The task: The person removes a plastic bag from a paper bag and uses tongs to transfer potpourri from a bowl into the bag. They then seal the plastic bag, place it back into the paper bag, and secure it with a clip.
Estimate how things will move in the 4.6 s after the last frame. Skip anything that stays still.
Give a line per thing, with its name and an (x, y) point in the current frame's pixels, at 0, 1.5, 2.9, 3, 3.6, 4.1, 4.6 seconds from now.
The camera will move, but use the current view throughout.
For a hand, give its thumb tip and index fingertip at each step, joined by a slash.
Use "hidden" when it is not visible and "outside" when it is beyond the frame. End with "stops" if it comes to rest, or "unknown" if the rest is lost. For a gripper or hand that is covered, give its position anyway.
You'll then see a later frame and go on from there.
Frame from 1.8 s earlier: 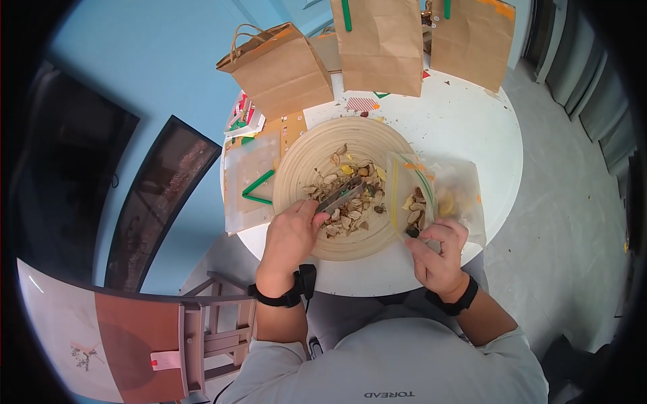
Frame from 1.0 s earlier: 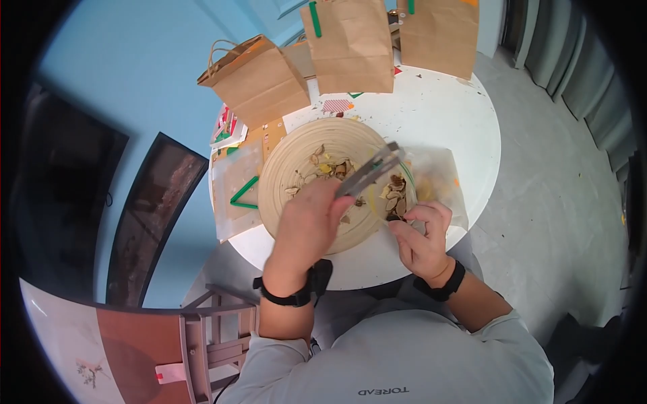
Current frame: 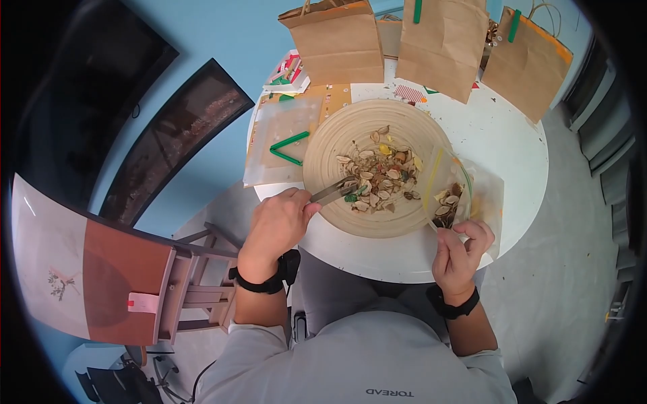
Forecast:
metal tongs: (332, 192) (344, 195) (365, 175) (365, 170) (376, 158) stops
left hand: (319, 207)/(307, 199) (331, 212)/(316, 206) (345, 187)/(335, 180) (345, 185)/(335, 177) (359, 178)/(348, 163) (361, 170)/(350, 161) (362, 164)/(351, 159)

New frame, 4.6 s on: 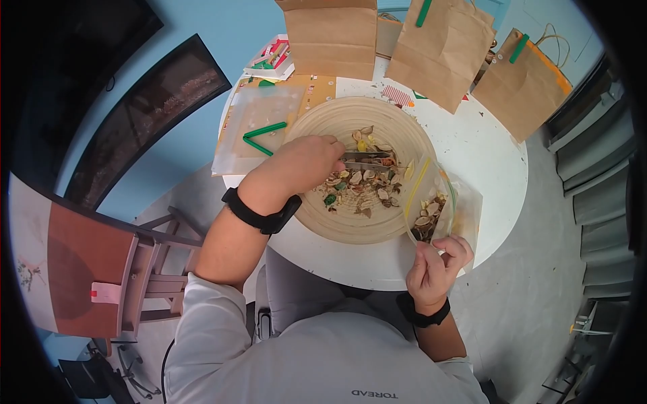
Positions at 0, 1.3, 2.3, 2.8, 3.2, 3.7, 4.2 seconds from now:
metal tongs: (362, 161) (359, 150) (359, 155) (384, 173) (371, 165) (369, 164) (345, 172)
left hand: (343, 165)/(331, 158) (336, 162)/(330, 145) (338, 164)/(328, 156) (359, 190)/(353, 170) (355, 178)/(340, 171) (346, 183)/(340, 170) (325, 194)/(319, 177)
right hand: (419, 251)/(416, 245) (430, 254)/(431, 251) (424, 252)/(424, 246) stops

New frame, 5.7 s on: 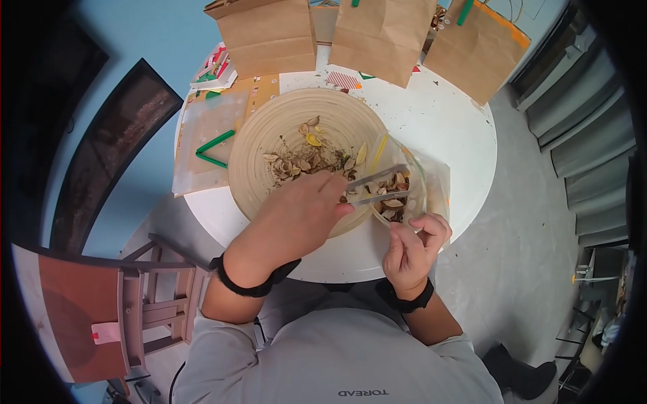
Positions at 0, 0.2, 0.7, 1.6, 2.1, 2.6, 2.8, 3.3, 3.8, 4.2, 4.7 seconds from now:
metal tongs: (374, 188) (320, 171) (306, 180) (324, 172) (284, 178) (240, 168) (250, 176) (308, 180) (259, 138) (289, 135) (295, 129)
left hand: (343, 209)/(339, 185) (295, 201)/(286, 177) (292, 205)/(282, 189) (304, 198)/(296, 183) (264, 206)/(252, 184) (227, 193)/(217, 180) (234, 195)/(226, 184) (284, 208)/(278, 186) (239, 159)/(233, 147) (266, 144)/(262, 141) (276, 138)/(273, 127)

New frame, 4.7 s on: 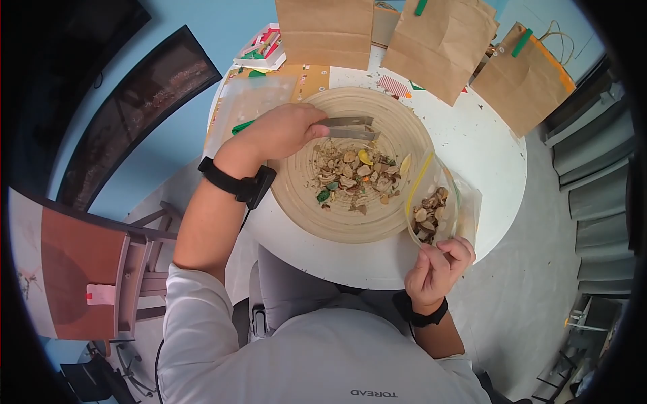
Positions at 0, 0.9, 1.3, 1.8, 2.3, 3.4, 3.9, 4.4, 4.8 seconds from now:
metal tongs: (346, 127) (348, 170) (342, 168) (410, 204) (310, 186) (358, 185) (357, 182) (360, 171) (407, 203)
left hand: (326, 132)/(322, 120) (325, 180)/(322, 162) (320, 181)/(319, 162) (371, 216)/(377, 186) (290, 203)/(281, 184) (334, 206)/(330, 185) (334, 201)/(332, 183) (332, 195)/(333, 174) (369, 222)/(377, 194)

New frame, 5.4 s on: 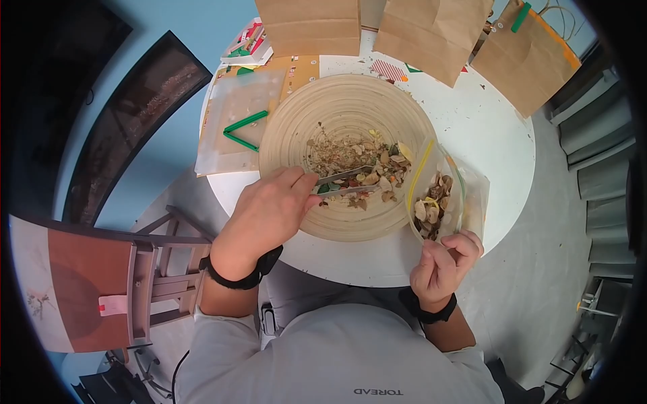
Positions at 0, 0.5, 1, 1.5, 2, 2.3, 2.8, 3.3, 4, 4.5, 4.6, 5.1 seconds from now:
metal tongs: (343, 184) (366, 180) (375, 172) (366, 142) (351, 133) (354, 133) (351, 150) (401, 179) (345, 164) (344, 163) (346, 158) (372, 180)
clear plastic zip bag: (447, 195) (447, 195) (452, 197) (449, 194) (447, 194) (448, 195) (449, 196) (451, 199) (455, 204) stops
left hand: (314, 200)/(312, 179) (333, 206)/(335, 179) (340, 179)/(348, 150) (339, 142)/(345, 124) (318, 135)/(321, 121) (323, 139)/(325, 123) (320, 152)/(323, 142) (356, 180)/(367, 156) (314, 176)/(316, 156) (314, 173)/(314, 158) (314, 168)/(314, 152) (333, 201)/(334, 172)
right hand: (426, 249)/(423, 245) (423, 248)/(419, 243) (438, 249)/(437, 247) (434, 247)/(433, 246) (428, 245)/(427, 243) (425, 246)/(425, 242) (424, 247)/(421, 242) (421, 247)/(419, 241) (426, 252)/(425, 246) (424, 249)/(425, 244) (423, 248)/(424, 243) (428, 250)/(428, 247)

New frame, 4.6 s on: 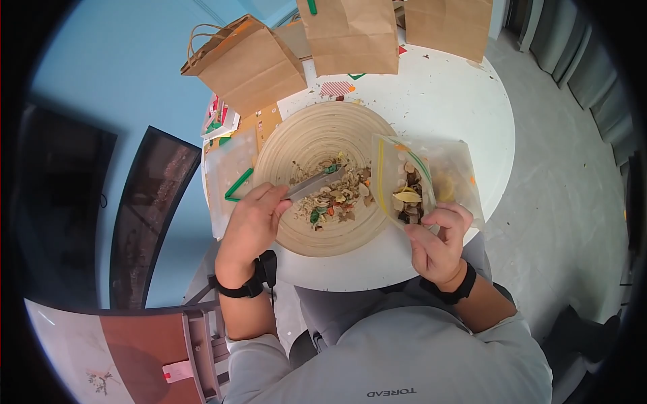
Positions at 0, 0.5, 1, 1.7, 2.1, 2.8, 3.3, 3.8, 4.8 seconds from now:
metal tongs: (313, 184) (332, 194) (274, 241) (298, 212) (312, 207) (308, 222) (349, 213) (299, 174) (310, 205)
clear plastic zip bag: (426, 182) (428, 185) (426, 154) (404, 184) (408, 182) stops
left hand: (291, 202)/(286, 190) (307, 224)/(298, 201) (266, 265)/(254, 250) (289, 240)/(278, 225) (298, 240)/(285, 218) (298, 246)/(288, 230) (325, 241)/(316, 214) (279, 190)/(275, 178) (295, 227)/(287, 207)
right hand: (414, 234)/(407, 230) (419, 234)/(412, 231) (440, 216)/(436, 212) (401, 240)/(391, 236) (415, 235)/(405, 229) (412, 236)/(404, 233) (411, 235)/(399, 232) (411, 235)/(401, 230) (414, 232)/(410, 229)

